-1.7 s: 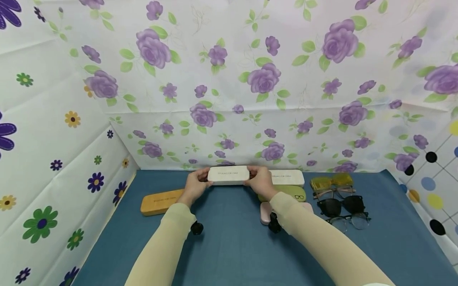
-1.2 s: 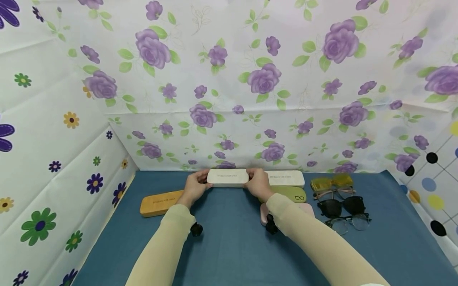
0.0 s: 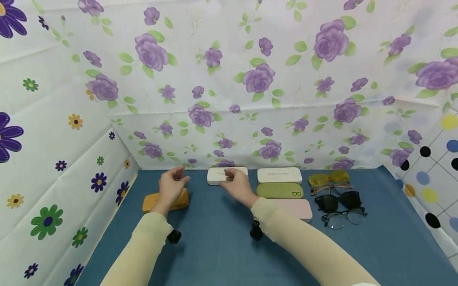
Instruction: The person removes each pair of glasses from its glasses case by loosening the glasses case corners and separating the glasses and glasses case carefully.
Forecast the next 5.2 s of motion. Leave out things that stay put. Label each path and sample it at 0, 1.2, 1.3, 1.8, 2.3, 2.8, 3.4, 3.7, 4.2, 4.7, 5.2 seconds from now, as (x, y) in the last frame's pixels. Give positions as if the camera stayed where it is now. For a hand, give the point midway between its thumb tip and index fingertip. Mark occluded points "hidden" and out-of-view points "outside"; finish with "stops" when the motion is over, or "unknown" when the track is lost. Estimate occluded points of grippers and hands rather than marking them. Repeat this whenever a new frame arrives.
orange glasses case: (166, 201) (166, 201) (166, 201) (169, 200) (174, 197) (198, 188) (218, 207) (223, 217) (223, 216) stops
right hand: (220, 175) (187, 198) (187, 198) (184, 197) (191, 193) (214, 184) (233, 203) (237, 212) (238, 214) (239, 210) (239, 210)

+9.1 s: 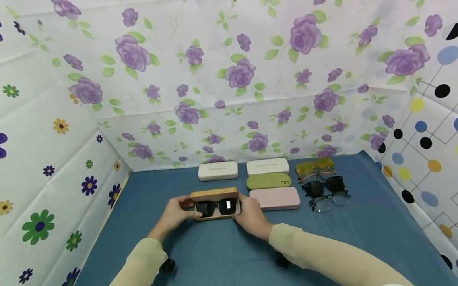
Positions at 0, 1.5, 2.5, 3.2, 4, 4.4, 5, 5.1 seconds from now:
black sunglasses: (217, 207) (216, 208) (215, 207) (214, 207) (208, 213) (220, 201) (240, 186) (246, 184)
right hand: (230, 203) (216, 204) (214, 203) (210, 204) (205, 209) (217, 198) (238, 184) (243, 182)

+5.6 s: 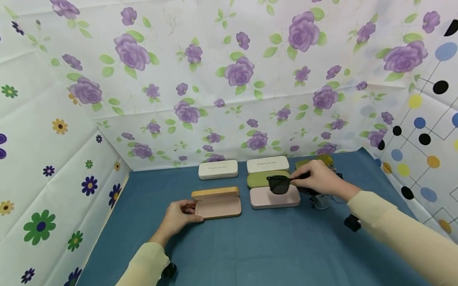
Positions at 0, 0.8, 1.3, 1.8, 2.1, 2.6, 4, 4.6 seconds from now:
black sunglasses: (291, 184) (342, 210) (340, 213) stops
left hand: (199, 208) (199, 208) (199, 208) (199, 208) (199, 208) (199, 208) (192, 190) (193, 191)
right hand: (286, 180) (333, 204) (332, 207) (331, 207) (331, 206) (312, 192) (230, 190) (231, 187)

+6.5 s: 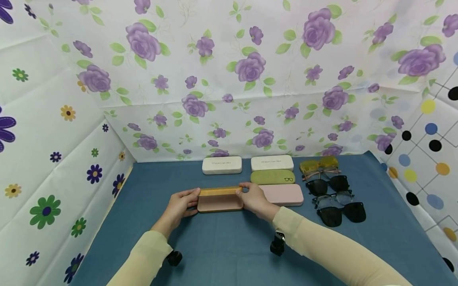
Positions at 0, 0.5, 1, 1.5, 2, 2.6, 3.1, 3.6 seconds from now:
orange glasses case: (220, 199) (219, 199) (220, 200) (220, 199) (219, 189) (219, 183) (219, 183) hidden
left hand: (198, 188) (198, 189) (199, 197) (199, 197) (199, 187) (199, 182) (200, 182) unknown

